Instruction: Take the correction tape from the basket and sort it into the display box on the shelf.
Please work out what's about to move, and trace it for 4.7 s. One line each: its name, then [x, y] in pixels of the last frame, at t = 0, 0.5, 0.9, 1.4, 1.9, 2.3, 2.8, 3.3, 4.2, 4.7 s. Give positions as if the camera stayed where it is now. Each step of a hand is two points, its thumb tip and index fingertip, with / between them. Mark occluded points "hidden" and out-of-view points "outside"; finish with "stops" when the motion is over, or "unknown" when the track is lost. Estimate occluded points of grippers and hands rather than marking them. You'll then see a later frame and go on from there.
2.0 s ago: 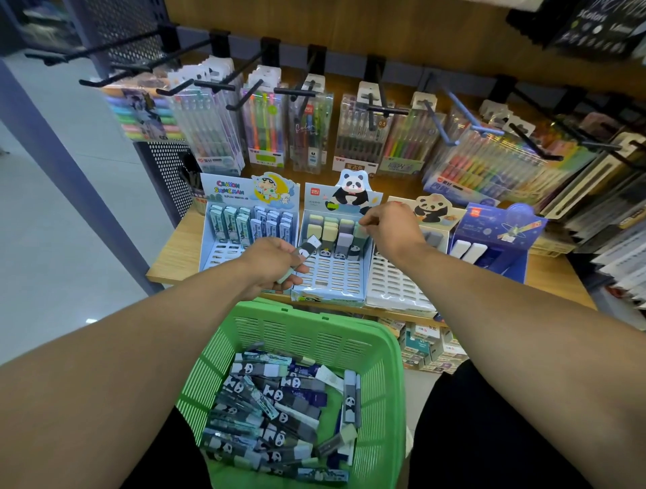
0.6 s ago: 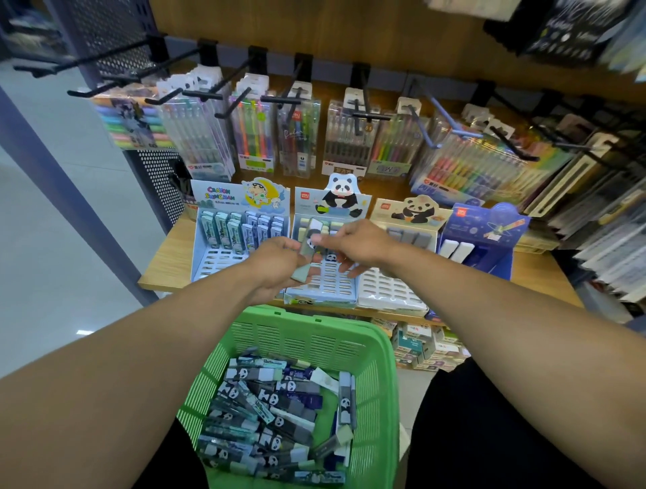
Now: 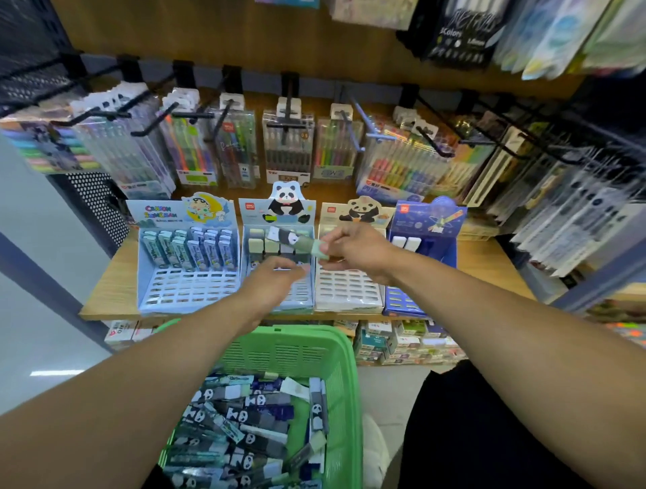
green-capped panda correction tape: [298, 242] [364, 249] [357, 249] stops
left hand: [309, 267]/[302, 266] [295, 331]/[291, 287] [314, 330]/[316, 281] [335, 353]/[343, 302] [326, 349]/[348, 302] [293, 358]/[308, 309] [222, 477]/[225, 452] outside/[215, 488] outside/[214, 480] [249, 391]/[254, 417]
right hand: [321, 250]/[322, 248] [372, 240]/[369, 236] [364, 244]/[357, 241] [367, 235]/[358, 233] [374, 243]/[360, 235] [347, 244]/[334, 239] [297, 458]/[289, 430] [268, 463]/[254, 404] [266, 481]/[269, 456] [256, 416]/[268, 415]

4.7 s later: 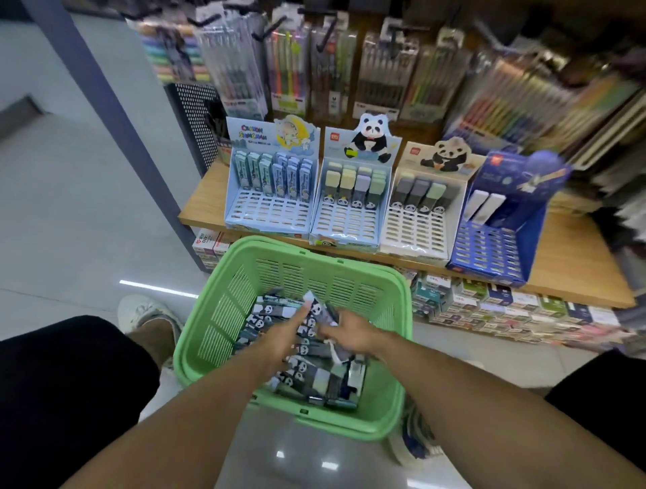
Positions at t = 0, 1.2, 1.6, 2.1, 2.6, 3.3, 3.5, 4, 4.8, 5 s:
gray panda correction tape: hidden [399, 222] [438, 187] [451, 198] [451, 198] [449, 198] hidden hidden hidden hidden
lavender-capped panda correction tape: hidden [368, 216] [385, 230] [405, 230] [402, 228] [400, 223] [382, 210] [393, 186] [407, 189] [406, 189]
gray panda correction tape: hidden [347, 214] [371, 227] [385, 233] [380, 231] [374, 225] [360, 216] [336, 220] [379, 223] [382, 225]
left hand: [312, 304]/[311, 329] [386, 218]/[388, 225] [398, 215]/[399, 224] [408, 226]/[414, 229] [406, 227]/[411, 233] [407, 230]/[400, 225] [391, 216]/[383, 213] [359, 208]/[358, 214] [382, 216]/[383, 220] [385, 221]/[381, 222]
right hand: [314, 327]/[323, 330] [396, 223]/[388, 223] [436, 180]/[431, 194] [455, 183]/[455, 184] [460, 192]/[461, 188] [464, 189]/[457, 190] [404, 185]/[418, 207] [405, 186]/[404, 183] [413, 184]/[411, 183] [419, 179]/[411, 175]

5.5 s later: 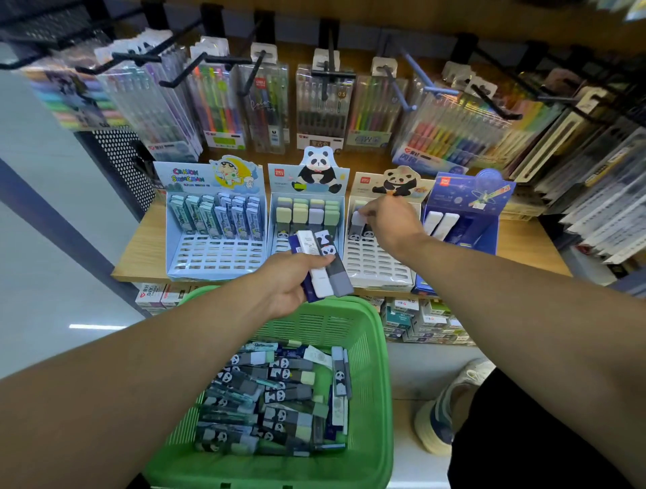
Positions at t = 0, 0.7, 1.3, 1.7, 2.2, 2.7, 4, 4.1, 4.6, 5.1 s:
gray panda correction tape: [333, 263] [331, 235] [375, 222] stops
white correction tape: [315, 264] [295, 261] [325, 264] [327, 262] [330, 263] [334, 261] [338, 254] [339, 249] [406, 222] [440, 229]
dark blue correction tape: [303, 270] [286, 269] [311, 269] [311, 267] [313, 269] [314, 268] [318, 261] [320, 259] [363, 277] [358, 280]
left hand: [334, 263]/[328, 257] [310, 251]/[309, 251] [324, 263]/[324, 255] [328, 263]/[326, 253] [329, 264]/[325, 257] [332, 264]/[330, 256] [334, 253]/[331, 247] [334, 249]/[333, 242] [367, 280]/[376, 264] [380, 272]/[380, 272]
right hand: [380, 218]/[363, 218] [353, 232]/[348, 227] [384, 212]/[385, 205] [381, 215]/[381, 211] [388, 210]/[382, 214] [390, 212]/[374, 209] [354, 229]/[356, 251] [344, 254]/[356, 263] [422, 212]/[427, 204] [449, 223]/[453, 221]

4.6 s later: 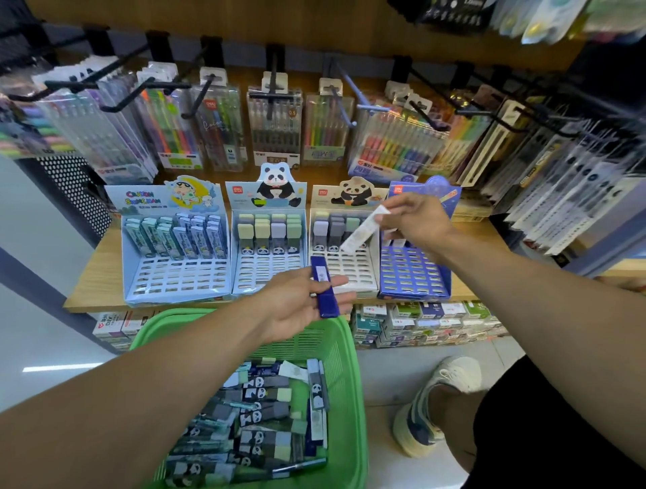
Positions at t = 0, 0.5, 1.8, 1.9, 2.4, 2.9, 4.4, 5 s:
white correction tape: [364, 230] [398, 235] [392, 237] stops
dark blue correction tape: [324, 286] [319, 290] [318, 288] [319, 289] [329, 278] [435, 234] [437, 237] hidden
left hand: [328, 288]/[336, 272] [340, 279]/[340, 279] [318, 277]/[328, 274] [318, 279]/[328, 275] [326, 274]/[324, 262] [411, 314]/[403, 274] [395, 333]/[407, 288] [251, 417]/[261, 369]
right hand: [377, 219]/[381, 211] [405, 228]/[408, 226] [413, 228]/[398, 226] [413, 231]/[400, 225] [345, 278]/[349, 282] [449, 231]/[461, 225] [454, 235]/[445, 226] [364, 261]/[345, 251]

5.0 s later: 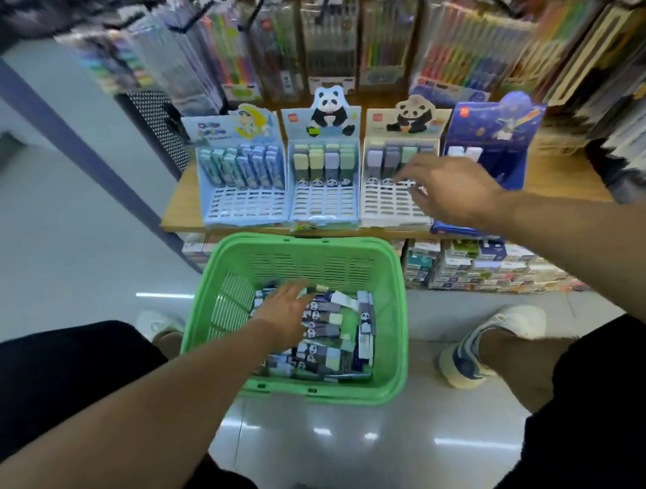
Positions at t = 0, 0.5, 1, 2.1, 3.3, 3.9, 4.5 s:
green-capped panda correction tape: hidden hidden hidden hidden [347, 344] [318, 186] [282, 156]
dark blue correction tape: hidden hidden hidden hidden hidden [280, 256] [261, 182]
bunch of pale-capped panda correction tapes: hidden hidden hidden hidden hidden [264, 240] [246, 178]
left hand: [303, 325]/[312, 289] [286, 369]/[279, 353] [292, 370]/[284, 362] [292, 369]/[283, 356] [323, 324]/[320, 296] [299, 264]/[288, 265] [277, 174]/[278, 180]
right hand: [414, 186]/[394, 176] [332, 323]/[317, 299] [319, 340]/[318, 310] [321, 345]/[326, 326] [319, 326]/[323, 319] [343, 176]/[328, 181] [297, 175]/[283, 162]

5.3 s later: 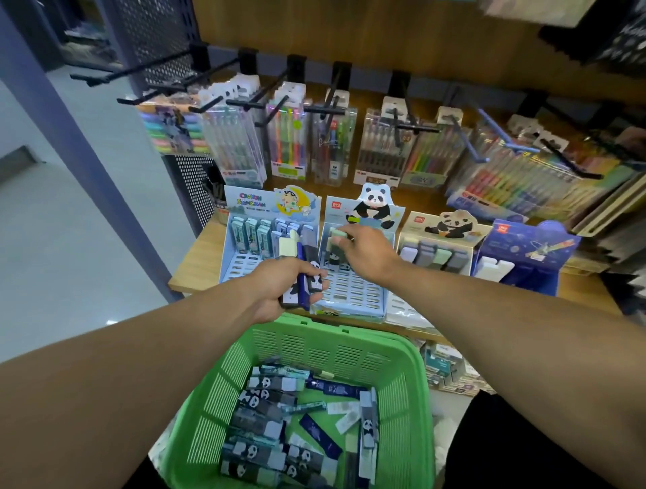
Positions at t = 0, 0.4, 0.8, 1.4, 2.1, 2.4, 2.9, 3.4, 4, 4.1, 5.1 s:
gray-purple panda correction tape: [313, 268] [297, 256] [295, 258] [309, 259] [356, 261] [349, 255] [349, 257] [347, 256] hidden hidden [364, 263]
dark blue correction tape: [303, 277] [288, 274] [287, 276] [293, 274] [295, 285] [305, 286] [308, 288] [310, 277] [328, 281] [340, 289] [537, 300]
bunch of pale-capped panda correction tapes: [289, 272] [273, 266] [273, 269] [278, 268] [285, 271] [293, 273] [296, 273] [292, 271] [307, 274] [317, 280] [407, 325]
left hand: [318, 274]/[322, 276] [305, 272]/[302, 269] [304, 273]/[300, 272] [315, 272]/[310, 272] [319, 267]/[312, 273] [320, 268]/[318, 273] [315, 271]/[319, 274] [311, 269]/[316, 267] [332, 277]/[335, 276] [349, 283]/[348, 279] [434, 317]/[430, 319]
right hand: [337, 237]/[341, 249] [339, 241]/[341, 238] [343, 243]/[338, 243] [342, 235]/[335, 239] [358, 246]/[363, 240] [353, 253]/[354, 248] [367, 243]/[358, 240] [375, 249]/[352, 234] [335, 240]/[333, 253] [342, 255]/[344, 267] [544, 289]/[559, 287]

